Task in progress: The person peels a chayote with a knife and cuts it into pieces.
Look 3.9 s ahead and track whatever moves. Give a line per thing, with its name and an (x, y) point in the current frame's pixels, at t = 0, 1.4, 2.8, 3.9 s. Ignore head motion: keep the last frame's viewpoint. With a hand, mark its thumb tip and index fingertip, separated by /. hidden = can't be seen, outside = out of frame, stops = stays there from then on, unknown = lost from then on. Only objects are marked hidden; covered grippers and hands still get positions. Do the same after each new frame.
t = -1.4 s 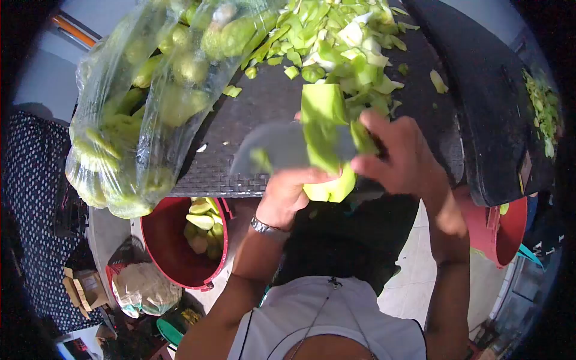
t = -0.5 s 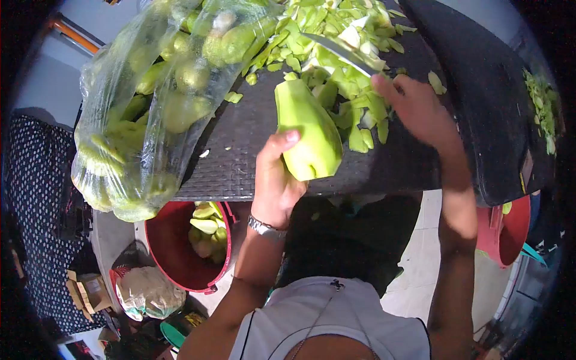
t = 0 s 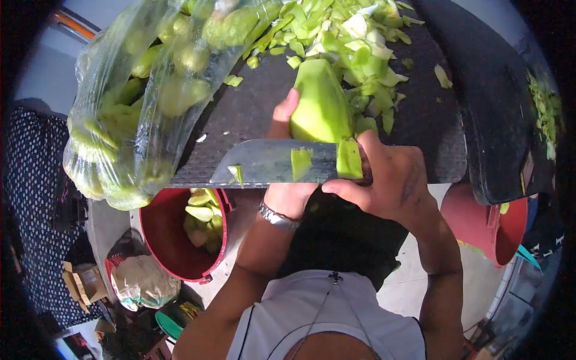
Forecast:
pale green chayote: (321, 108) (311, 115) (288, 102) (318, 105)
large kitchen knife with red handle: (304, 163) (327, 141) (390, 49) (325, 121)
left hand: (288, 90)/(326, 85) (261, 112)/(294, 98) (255, 87)/(283, 72) (284, 96)/(307, 84)
right hand: (330, 187)/(365, 156) (349, 169)/(376, 129) (414, 84)/(409, 77) (354, 150)/(381, 113)

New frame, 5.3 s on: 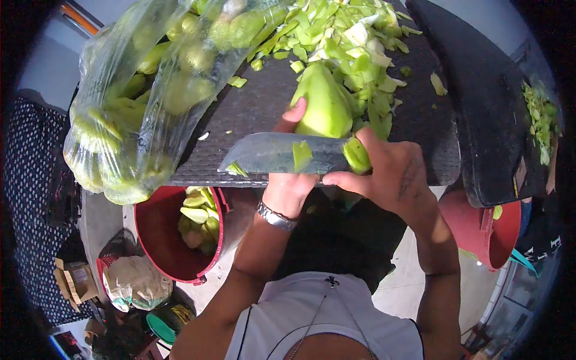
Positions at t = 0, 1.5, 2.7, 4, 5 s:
pale green chayote: (322, 104) (292, 55) stops
large kitchen knife with red handle: (304, 154) (422, 109) (435, 112) (436, 111) (427, 110)
left hand: (298, 99)/(325, 92) (285, 24)/(287, 17) (171, 203)/(178, 206) (182, 191)/(185, 190) (270, 115)/(255, 76)
right hand: (332, 183)/(363, 147) (424, 140)/(416, 146) (438, 138)/(411, 151) (438, 145)/(411, 153) (432, 146)/(408, 157)

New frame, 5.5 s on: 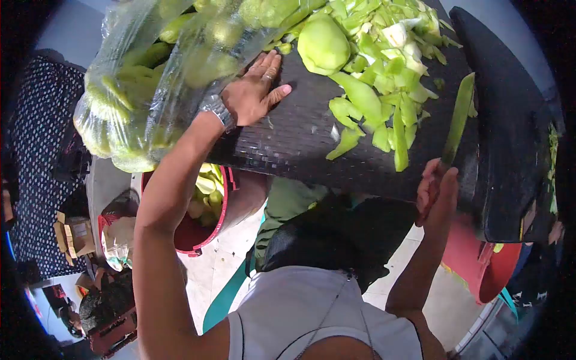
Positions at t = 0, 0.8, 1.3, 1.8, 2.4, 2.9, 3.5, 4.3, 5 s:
pale green chayote: (324, 44) (371, 57) (329, 40) (368, 77) (379, 89) (370, 92) (366, 89) (359, 108) (369, 102)
large kitchen knife with red handle: (455, 130) (448, 131) (455, 119) (341, 121) (353, 127) (357, 120) (348, 101) (413, 47) (337, 150)
left hand: (284, 90)/(278, 56) (357, 86)/(357, 32) (303, 6)/(331, 13) (338, 55)/(371, 58) (353, 67)/(378, 73) (352, 76)/(365, 71) (349, 71)/(363, 74) (327, 73)/(362, 82) (349, 75)/(382, 83)
right hand: (454, 168)/(426, 174) (446, 166)/(428, 176) (453, 151)/(430, 168) (355, 167)/(397, 133) (378, 160)/(414, 136) (385, 147)/(411, 124) (384, 139)/(406, 118) (433, 77)/(435, 89) (364, 185)/(404, 144)

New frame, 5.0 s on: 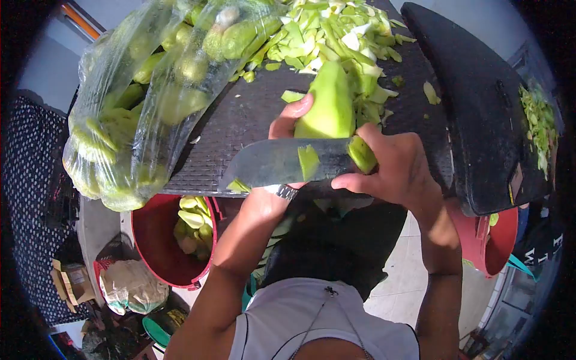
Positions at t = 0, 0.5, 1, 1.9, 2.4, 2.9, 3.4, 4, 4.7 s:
pale green chayote: (326, 112) (329, 123) (327, 121) (323, 141) (313, 128) (315, 120) (309, 128) (296, 120) (213, 150)
large kitchen knife with red handle: (304, 162) (320, 127) (322, 119) (330, 93) (356, 75) (295, 144) (304, 140) (426, 73) (345, 150)
left hand: (304, 93)/(337, 93) (286, 108)/(332, 109) (295, 105)/(327, 101) (295, 116)/(332, 117) (284, 111)/(322, 107) (279, 107)/(322, 101) (255, 120)/(316, 110) (265, 96)/(298, 92) (166, 138)/(209, 115)
right hand: (334, 188)/(365, 144) (352, 153)/(373, 119) (354, 148)/(374, 112) (356, 135)/(376, 107) (376, 104)/(391, 98) (337, 165)/(355, 135) (349, 158)/(370, 125) (437, 115)/(392, 119) (374, 167)/(394, 143)

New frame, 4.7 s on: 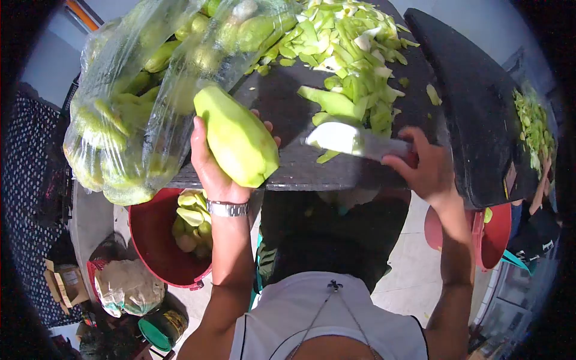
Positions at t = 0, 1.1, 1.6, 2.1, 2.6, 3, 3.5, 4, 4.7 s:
pale green chayote: (237, 138) (227, 142) (240, 143) (283, 123) (325, 118) (326, 123) (330, 129) (345, 141) (343, 146)
large kitchen knife with red handle: (362, 143) (360, 154) (325, 53) (368, 34) (354, 116) (354, 127) (355, 142) (366, 121) hidden
pile of green chayote peels: (349, 58) (343, 47) (332, 26) (348, 42) stops
left hand: (187, 123)/(233, 103) (184, 132)/(225, 114) (194, 133)/(238, 114) (247, 91)/(273, 86) (298, 88)/(320, 85) (297, 90)/(320, 90) (307, 91)/(320, 90) (319, 97)/(327, 92) (377, 111)/(376, 75)
right hand: (389, 159)/(406, 138) (387, 148)/(400, 136) (348, 57)/(362, 49) (382, 37)/(385, 70) (368, 163)/(356, 139) (376, 177)/(360, 137) (377, 185)/(350, 153) (366, 171)/(347, 167) (358, 149)/(363, 130)

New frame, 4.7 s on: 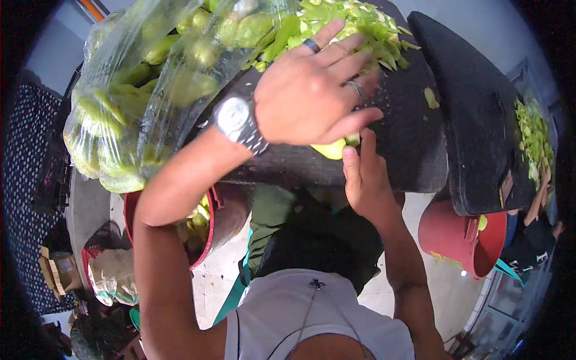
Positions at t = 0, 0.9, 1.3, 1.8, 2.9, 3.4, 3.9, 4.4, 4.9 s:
pale green chayote: (333, 144) (323, 119) (322, 120) (324, 118) (331, 122) (329, 134) (347, 135) (358, 135) (342, 120)
large kitchen knife with red handle: hidden (337, 121) (341, 121) (345, 114) (346, 118) (339, 144) (356, 143) (369, 142) (350, 126)
left hand: (365, 109)/(366, 73) (326, 101)/(323, 89) (322, 103)/(308, 95) (315, 119)/(293, 110) (324, 108)/(304, 106) (339, 105)/(314, 104) (355, 120)/(351, 110) (360, 132)/(358, 111) (370, 135)/(370, 123)
right hand: (346, 148)/(353, 129) (326, 149)/(359, 108) (336, 155)/(360, 111) (353, 118)/(382, 84) (366, 115)/(377, 110) (342, 169)/(358, 168) (366, 166)/(374, 162) (376, 157)/(381, 153) (367, 168)/(371, 163)

